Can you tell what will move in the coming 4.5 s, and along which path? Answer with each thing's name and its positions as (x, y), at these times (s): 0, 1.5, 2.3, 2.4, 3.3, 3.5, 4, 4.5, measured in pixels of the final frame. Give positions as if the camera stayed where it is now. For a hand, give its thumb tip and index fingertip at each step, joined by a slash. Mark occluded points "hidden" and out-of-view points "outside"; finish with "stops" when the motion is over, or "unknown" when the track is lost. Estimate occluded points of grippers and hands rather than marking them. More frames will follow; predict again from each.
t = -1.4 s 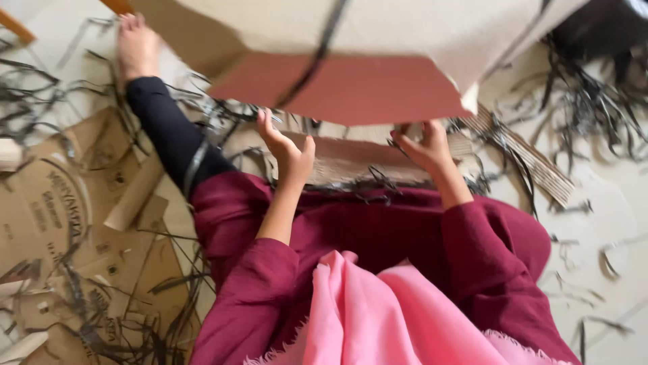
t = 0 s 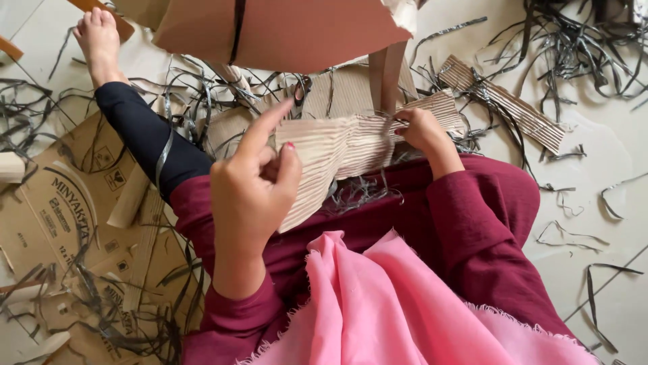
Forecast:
wide corrugated cardboard strip: (349, 147) (387, 81) (417, 60) (412, 73) (404, 66) (407, 57) stops
left hand: (283, 149)/(291, 104) (368, 172)/(363, 155) (380, 69)/(351, 82) (375, 80)/(371, 90) (356, 65)/(357, 69) (355, 58)/(357, 62) (353, 52)/(354, 55) (346, 67)/(348, 72)
right hand: (396, 131)/(394, 117) (389, 100)/(391, 97) (454, 39)/(472, 53) (448, 53)/(451, 62) (428, 19)/(435, 22) outside outside (438, 6)/outside

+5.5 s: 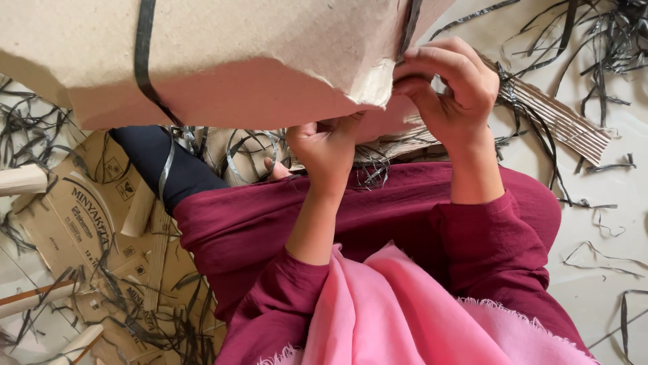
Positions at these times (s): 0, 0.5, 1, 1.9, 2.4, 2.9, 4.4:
wide corrugated cardboard strip: (390, 120) (408, 115) (417, 119) (382, 131) (400, 109) (397, 110) (424, 78)
left hand: (364, 98)/(344, 120) (374, 103)/(362, 102) (362, 97)/(342, 119) (341, 108)/(332, 105) (351, 86)/(347, 79) (365, 100)/(368, 95) (391, 80)/(365, 115)
right hand: (399, 79)/(412, 54) (424, 61)/(412, 75) (408, 52)/(414, 63) (417, 54)/(413, 76) (419, 43)/(445, 40) (409, 50)/(402, 27) (480, 37)/(487, 46)

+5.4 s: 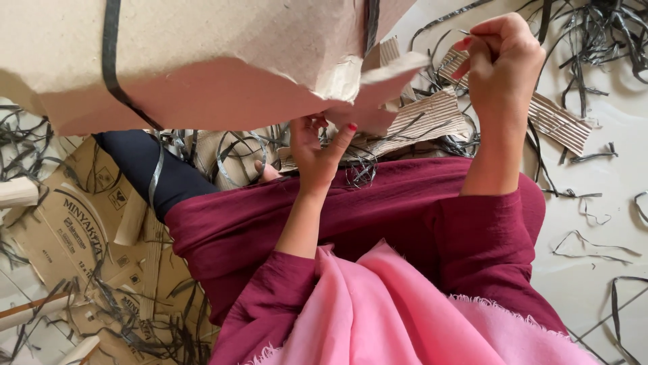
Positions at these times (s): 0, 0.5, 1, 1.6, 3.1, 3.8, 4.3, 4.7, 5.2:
wide corrugated cardboard strip: (375, 96) (413, 200) (413, 200) (401, 219) (387, 211) (388, 210) (371, 66) (365, 64) (345, 55)
black plastic string: (468, 33) (415, 16) (384, 64) (398, 93) (416, 81) (405, 74) (427, 63) (453, 50) (433, 35)
left hand: (350, 127)/(321, 107) (315, 109)/(313, 102) (335, 110)/(335, 109) (347, 141)/(345, 132) (352, 159)/(355, 148) (362, 212)/(386, 216) (358, 115)/(351, 107) (355, 119)/(359, 112) (342, 97)/(331, 104)
right hand: (475, 42)/(473, 39) (418, 14)/(418, 18) (379, 53)/(379, 68) (399, 111)/(396, 108) (410, 80)/(415, 86) (412, 79)/(406, 77) (451, 36)/(435, 20) (422, 86)/(440, 12) (400, 38)/(409, 26)

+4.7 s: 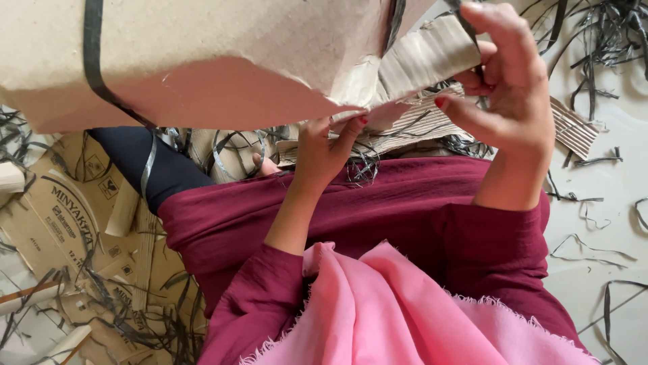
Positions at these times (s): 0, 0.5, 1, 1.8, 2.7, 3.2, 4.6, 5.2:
wide corrugated cardboard strip: (400, 86) (388, 85) (387, 88) (386, 102) (359, 121) (348, 124) (380, 107) (400, 116)
black plastic string: (476, 56) (454, 38) hidden hidden hidden hidden (430, 93) (409, 47)
left hand: (363, 121)/(367, 113) (351, 99)/(338, 105) (341, 106)/(333, 115) (358, 112)/(309, 81) (292, 123)/(305, 120) (275, 118)/(278, 115) (356, 103)/(360, 104) (389, 76)/(391, 60)
right hand: (438, 92)/(465, 14) (417, 39)/(428, 27) (422, 23)/(424, 23) (419, 46)/(421, 40) (400, 68)/(402, 50) (344, 74)/(404, 53) (399, 69)/(402, 84) (401, 60)/(401, 63)

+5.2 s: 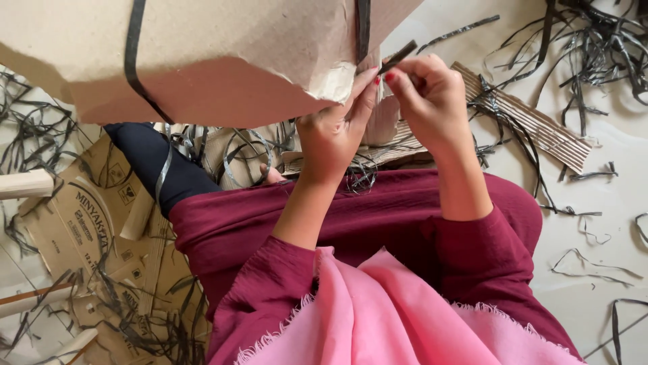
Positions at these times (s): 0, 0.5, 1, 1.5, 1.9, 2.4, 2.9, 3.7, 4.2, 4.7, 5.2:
wide corrugated cardboard strip: (381, 117) (378, 118) (380, 118) (365, 127) (354, 127) (357, 131) (369, 119) (363, 125) (361, 131) (357, 128) (358, 125)
black plastic string: (393, 61) (382, 83) (372, 92) (363, 97) (358, 105) (360, 105) (375, 75) (374, 74) (360, 104) (367, 79) (367, 79)
left hand: (374, 84)/(374, 69) (362, 93)/(381, 69) (371, 85)/(380, 81) (346, 95)/(335, 101) (330, 113)/(313, 95) (335, 109)/(349, 130) (338, 109)/(345, 122) (344, 104)/(338, 129) (346, 105)/(335, 119) (348, 105)/(329, 104) (343, 104)/(336, 110)
right hand: (389, 73)/(389, 76) (383, 92)/(378, 95) (381, 81)/(379, 92) (372, 109)/(354, 105) (366, 98)/(362, 104) (365, 94)/(354, 113) (390, 64)/(383, 66) (373, 109)/(373, 112) (355, 97)/(356, 94) (359, 83)/(368, 89) (372, 89)/(357, 93)

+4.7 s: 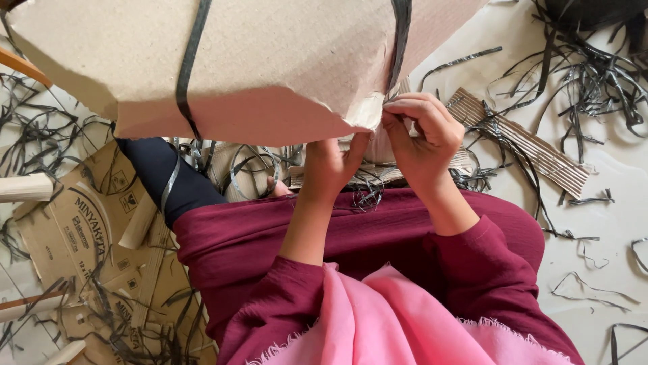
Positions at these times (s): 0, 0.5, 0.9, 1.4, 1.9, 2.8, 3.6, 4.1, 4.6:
black plastic string: hidden hidden hidden hidden hidden hidden (332, 166) (378, 156) (477, 131)
left hand: (366, 125)/(348, 123) (362, 123)/(355, 128) (368, 126)/(355, 127) (362, 127)/(343, 124) (364, 128)/(339, 114) (321, 184)/(318, 173) (323, 183)/(333, 184) (334, 174)/(340, 178) (351, 168)/(352, 155)
right hand: (379, 104)/(387, 111) (391, 110)/(377, 114) (389, 108)/(382, 116) (387, 114)/(383, 132) (394, 102)/(392, 116) (371, 181)/(380, 178) (342, 164)/(340, 142) (397, 153)/(396, 151) (483, 127)/(486, 123)

